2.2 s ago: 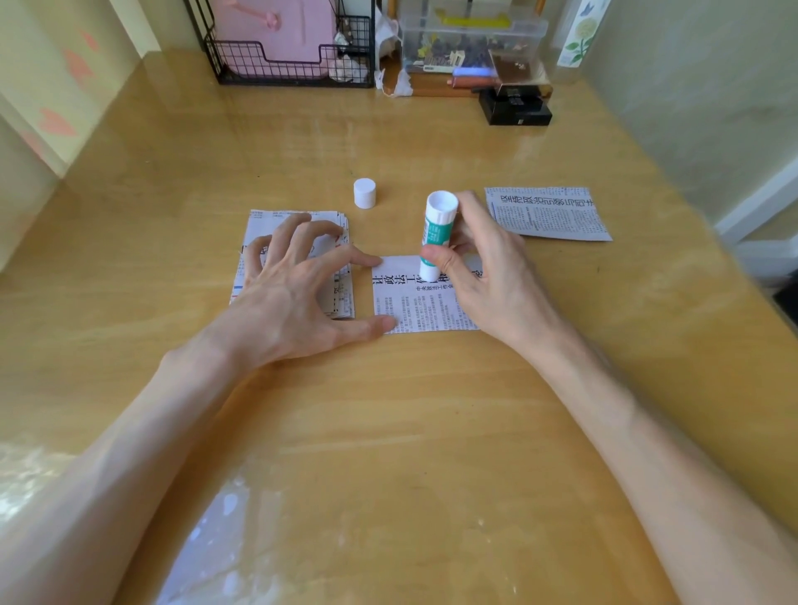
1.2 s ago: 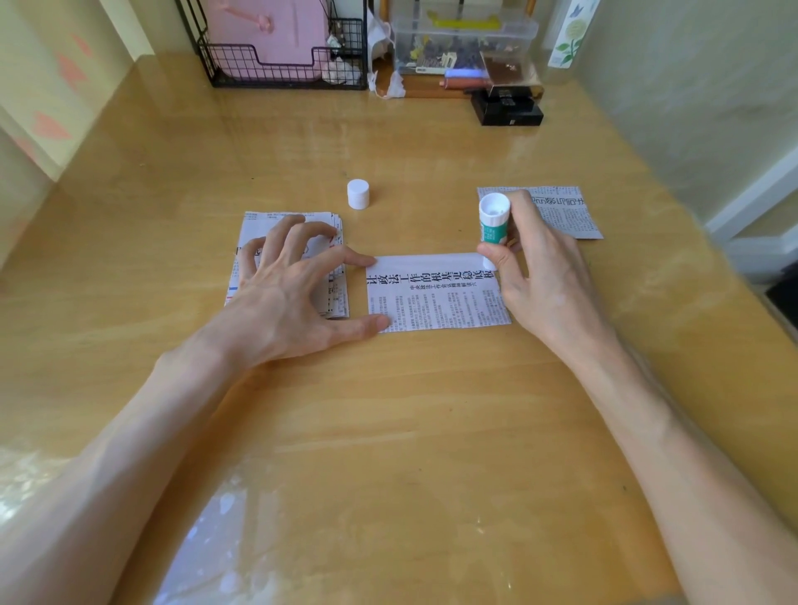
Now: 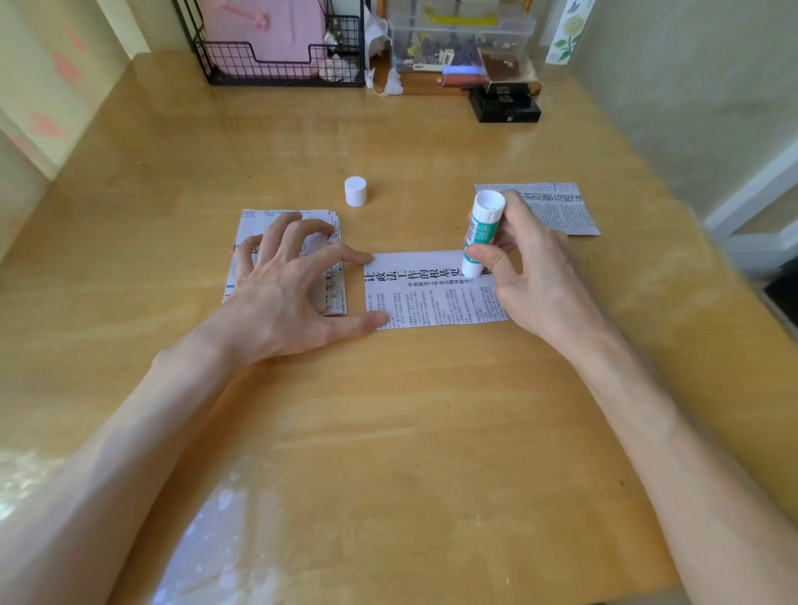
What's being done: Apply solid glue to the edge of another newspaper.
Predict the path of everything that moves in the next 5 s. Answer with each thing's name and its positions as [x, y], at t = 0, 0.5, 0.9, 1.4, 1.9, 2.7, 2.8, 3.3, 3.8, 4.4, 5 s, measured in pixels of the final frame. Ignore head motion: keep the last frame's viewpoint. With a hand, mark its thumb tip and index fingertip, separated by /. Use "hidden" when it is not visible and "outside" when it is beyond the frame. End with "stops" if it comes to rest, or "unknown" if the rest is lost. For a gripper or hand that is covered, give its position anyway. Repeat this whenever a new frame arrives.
white and green glue stick: [481, 233] [533, 212] [457, 240] [463, 240] [500, 235] [494, 220] [484, 224] [457, 232] [495, 229] [467, 218] [469, 221]
right hand: [474, 247]/[488, 235] [520, 223]/[536, 216] [455, 252]/[453, 217] [442, 250]/[459, 237] [481, 243]/[497, 231] [477, 218]/[486, 208] [468, 224]/[476, 212] [439, 240]/[456, 233] [476, 238]/[495, 228] [450, 223]/[464, 205] [449, 229]/[467, 215]

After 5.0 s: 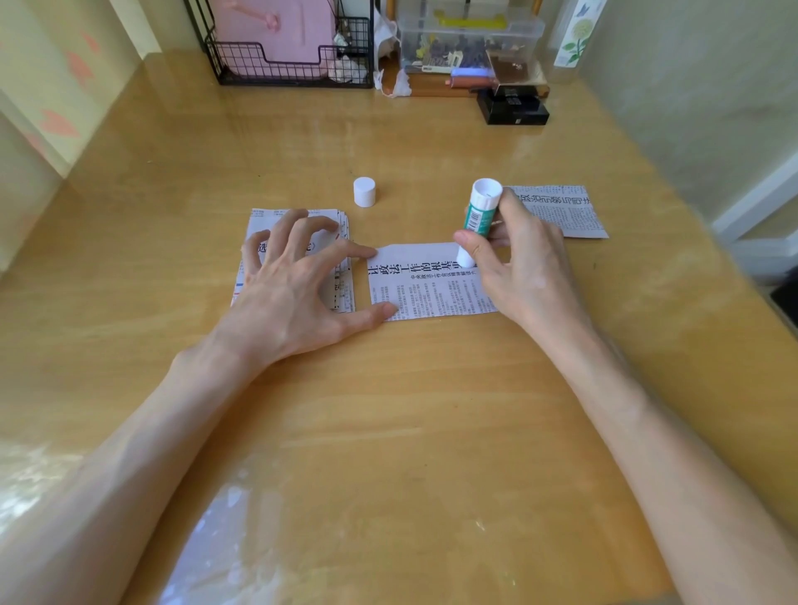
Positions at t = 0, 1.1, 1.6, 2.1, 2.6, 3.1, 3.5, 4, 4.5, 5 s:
white and green glue stick: [478, 222] [473, 217] [483, 220] [524, 208] [451, 225] [483, 220] [520, 213] [454, 224] [498, 216] [521, 206]
right hand: [458, 230]/[476, 217] [456, 225]/[467, 209] [463, 227]/[476, 215] [503, 208]/[517, 204] [435, 237]/[451, 228] [467, 227]/[486, 217] [504, 225]/[526, 219] [441, 234]/[456, 224] [481, 223]/[501, 214] [509, 213]/[514, 183]

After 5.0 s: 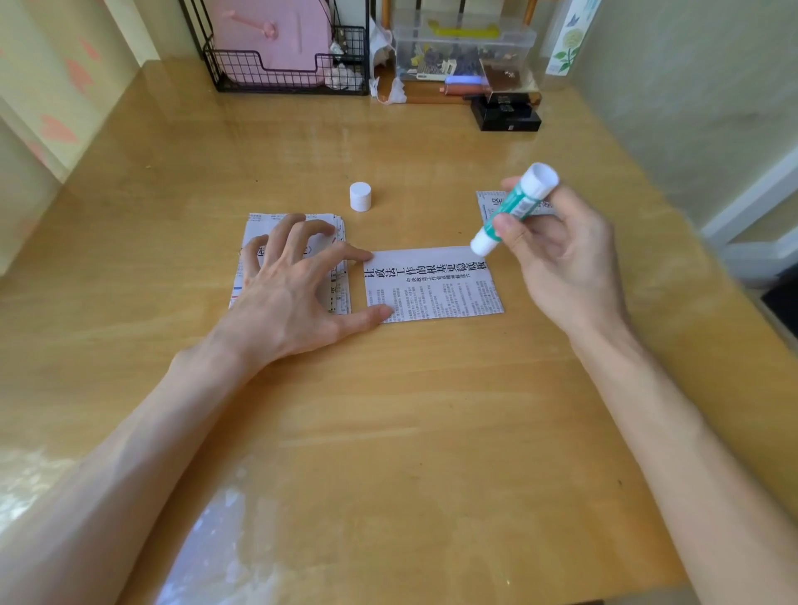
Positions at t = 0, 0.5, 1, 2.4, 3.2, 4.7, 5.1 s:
white and green glue stick: [512, 210] [448, 241] [455, 238] [452, 254] [500, 246] [511, 216] [461, 237]
right hand: [501, 217]/[506, 188] [437, 245]/[447, 224] [442, 238]/[460, 227] [448, 257]/[456, 242] [494, 255]/[505, 239] [508, 218]/[520, 202] [456, 238]/[465, 214]

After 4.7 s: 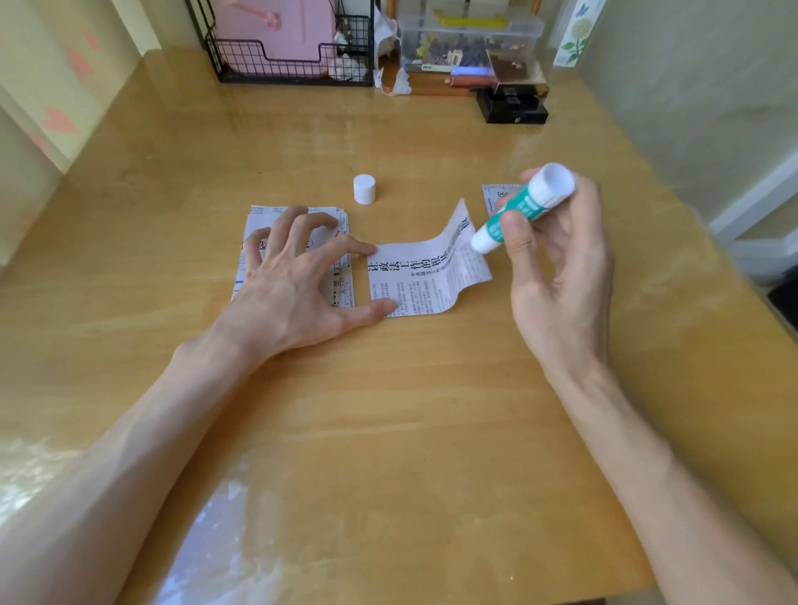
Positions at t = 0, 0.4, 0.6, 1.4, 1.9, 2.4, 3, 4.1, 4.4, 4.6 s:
white and green glue stick: [519, 210] [467, 231] [420, 260] [477, 255] [539, 236] [440, 265] [481, 261] [501, 239] [419, 274] [423, 275]
right hand: [515, 211]/[528, 195] [463, 231]/[472, 207] [414, 266]/[420, 247] [467, 262]/[485, 252] [533, 245]/[542, 231] [438, 270]/[440, 257] [477, 270]/[489, 260] [496, 240]/[501, 216] [415, 282]/[422, 264] [419, 283]/[430, 272]

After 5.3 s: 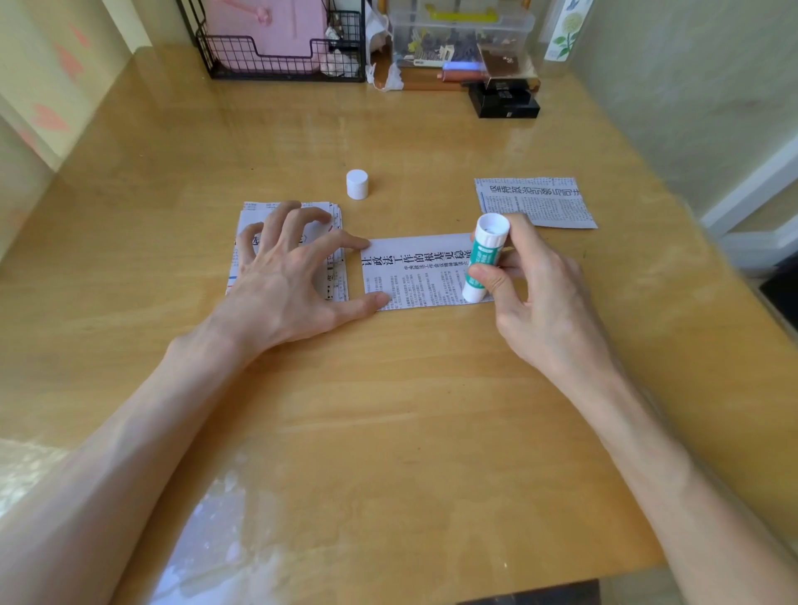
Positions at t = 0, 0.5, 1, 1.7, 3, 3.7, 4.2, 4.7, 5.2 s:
white and green glue stick: [484, 257] [507, 255] [434, 215] [375, 255] [377, 260] [434, 213] [392, 257] [456, 209] [402, 257]
left hand: [386, 297]/[366, 243] [386, 298]/[367, 244] [388, 303]/[367, 247] [339, 258]/[352, 251] [349, 261]/[357, 249] [353, 261]/[362, 247] [372, 278]/[359, 253] stops
right hand: [476, 268]/[490, 255] [503, 268]/[511, 254] [428, 214]/[435, 196] [378, 266]/[371, 250] [378, 270]/[367, 242] [430, 207]/[430, 182] [389, 267]/[385, 239] [444, 211]/[461, 184] [382, 259]/[404, 229]

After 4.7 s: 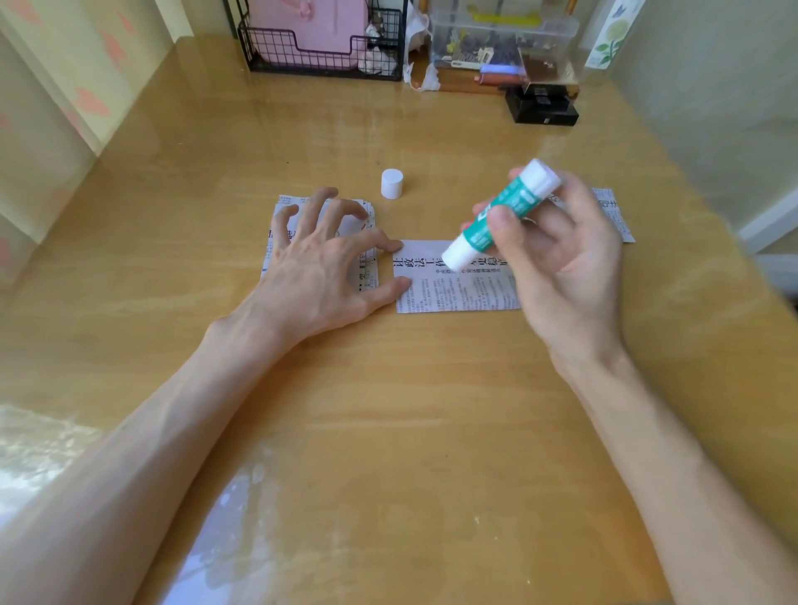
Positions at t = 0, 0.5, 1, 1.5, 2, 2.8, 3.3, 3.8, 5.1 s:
white and green glue stick: [500, 216] [439, 261] [512, 250] [465, 228] [465, 228] [519, 213] [527, 210] [569, 175] [427, 192]
left hand: [405, 279]/[393, 249] [408, 279]/[394, 248] [406, 280]/[394, 249] [406, 281]/[394, 247] [407, 281]/[395, 247] [406, 281]/[394, 244] [406, 282]/[396, 241] [409, 282]/[399, 223] [410, 282]/[367, 198]
right hand: [489, 217]/[507, 190] [419, 261]/[443, 233] [489, 244]/[522, 228] [453, 229]/[467, 214] [447, 226]/[472, 215] [504, 209]/[526, 199] [512, 213]/[532, 205] [561, 174]/[576, 166] [418, 208]/[429, 188]

